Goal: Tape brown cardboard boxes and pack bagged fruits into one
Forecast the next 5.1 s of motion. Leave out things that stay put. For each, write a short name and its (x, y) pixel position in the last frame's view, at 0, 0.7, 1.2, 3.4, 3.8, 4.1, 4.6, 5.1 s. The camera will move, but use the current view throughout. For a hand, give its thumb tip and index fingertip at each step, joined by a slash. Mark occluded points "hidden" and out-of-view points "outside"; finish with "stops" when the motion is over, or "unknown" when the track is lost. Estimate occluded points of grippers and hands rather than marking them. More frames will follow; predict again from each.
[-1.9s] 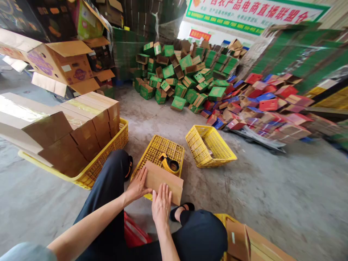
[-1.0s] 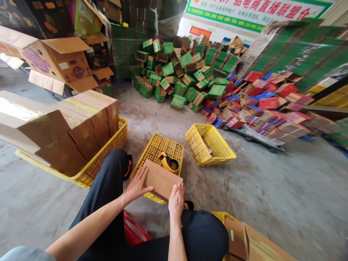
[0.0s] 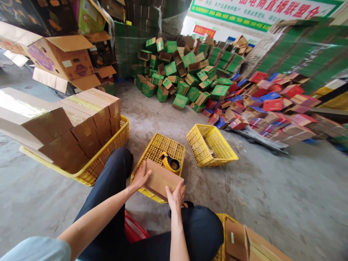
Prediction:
small brown cardboard box: (162, 181) (163, 181) (163, 181) (167, 177) (173, 186) (174, 187) (176, 184) (173, 178)
left hand: (150, 170)/(146, 161) (149, 168)/(146, 161) (149, 166)/(146, 160) (173, 206)/(175, 177) (180, 211)/(186, 187) (169, 199)/(175, 178) (167, 194)/(165, 172) (166, 192)/(166, 170)
right hand: (169, 183)/(182, 182) (150, 184)/(155, 176) (147, 187)/(152, 178) unknown

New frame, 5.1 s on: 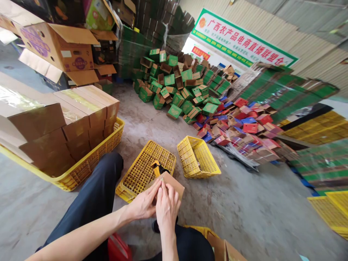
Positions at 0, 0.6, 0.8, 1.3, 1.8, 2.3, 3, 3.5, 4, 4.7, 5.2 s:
small brown cardboard box: (167, 191) (167, 195) (167, 195) (167, 196) (167, 197) (167, 198) (167, 198) (166, 197) (166, 200) (153, 191) (145, 187)
left hand: (158, 205)/(161, 182) (157, 205)/(164, 184) (157, 206)/(165, 185) (158, 211)/(163, 184) (161, 217)/(162, 190) (162, 217)/(169, 199) (159, 211)/(168, 204) (160, 210)/(169, 203) (152, 223)/(154, 196) (156, 229)/(163, 197) (151, 230)/(160, 204)
right hand: (160, 189)/(162, 180) (161, 191)/(163, 181) (159, 194)/(163, 183) (171, 203)/(180, 193) (167, 206)/(182, 196) (163, 213)/(172, 200) (170, 213)/(166, 198) (173, 198)/(172, 185) (176, 199)/(181, 190) (174, 208)/(178, 199) (167, 205)/(165, 198)

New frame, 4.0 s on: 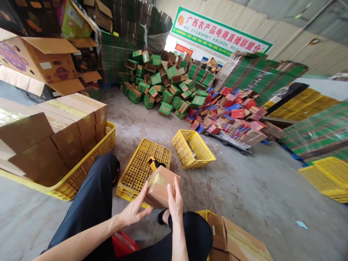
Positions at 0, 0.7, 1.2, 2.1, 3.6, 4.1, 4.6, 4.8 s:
small brown cardboard box: (162, 186) (149, 182) (143, 181) (145, 182) (146, 180) (147, 176) stops
left hand: (150, 208)/(149, 185) (155, 213)/(158, 183) (153, 218)/(159, 193) (131, 192)/(135, 176) (132, 195)/(139, 177) (139, 194)/(144, 174) (143, 185)/(145, 172) (142, 182)/(143, 169)
right hand: (170, 184)/(175, 176) (171, 194)/(175, 186) (165, 193)/(163, 188) (149, 193)/(159, 186) (141, 197)/(151, 185) (145, 184)/(144, 173) (141, 178)/(144, 172) (138, 178)/(143, 171)

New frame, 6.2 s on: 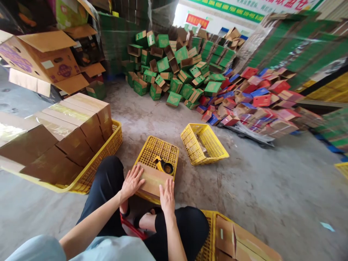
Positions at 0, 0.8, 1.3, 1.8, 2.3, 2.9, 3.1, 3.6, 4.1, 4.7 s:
left hand: (142, 179)/(143, 169) (141, 177)/(136, 165) (146, 193)/(151, 184) (137, 180)/(133, 167) (140, 180)/(134, 165) (141, 182)/(133, 166) (140, 182)/(134, 166) (138, 183)/(135, 168) (132, 196)/(136, 178) (134, 198)/(139, 183)
right hand: (160, 186)/(168, 179) (155, 194)/(167, 188) (147, 198)/(153, 190) unknown

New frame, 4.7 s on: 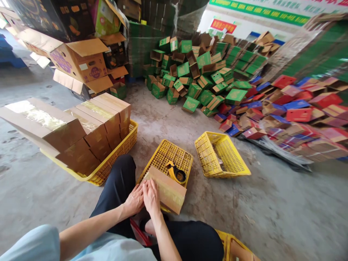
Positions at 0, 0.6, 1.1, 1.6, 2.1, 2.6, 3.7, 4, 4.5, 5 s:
small brown cardboard box: (165, 190) (164, 192) (164, 190) (163, 191) (162, 191) (162, 191) (163, 192) (163, 191) (163, 185) (172, 193)
left hand: (144, 201)/(151, 188) (140, 201)/(150, 187) (149, 199)/(154, 184) (144, 199)/(156, 187) (153, 205)/(161, 190) (152, 201)/(164, 193) (150, 200)/(160, 191) (142, 192)/(143, 177) (155, 189)/(154, 173) (171, 221)/(183, 206)
right hand: (146, 186)/(148, 179) (154, 189)/(159, 179) (169, 200)/(180, 193) (164, 207)/(166, 197) (168, 212)/(173, 202) (171, 211)/(173, 202) (172, 216)/(175, 205) (177, 215)/(179, 208) (175, 207)/(176, 197) unknown

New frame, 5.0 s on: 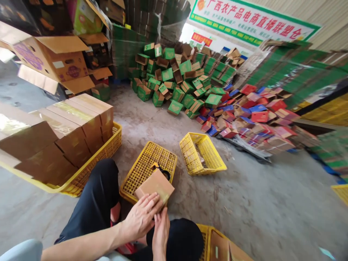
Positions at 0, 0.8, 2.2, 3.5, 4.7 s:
left hand: (154, 219)/(164, 202) (153, 204)/(157, 185) (153, 198)/(157, 183) (159, 217)/(161, 193) (150, 221)/(158, 194)

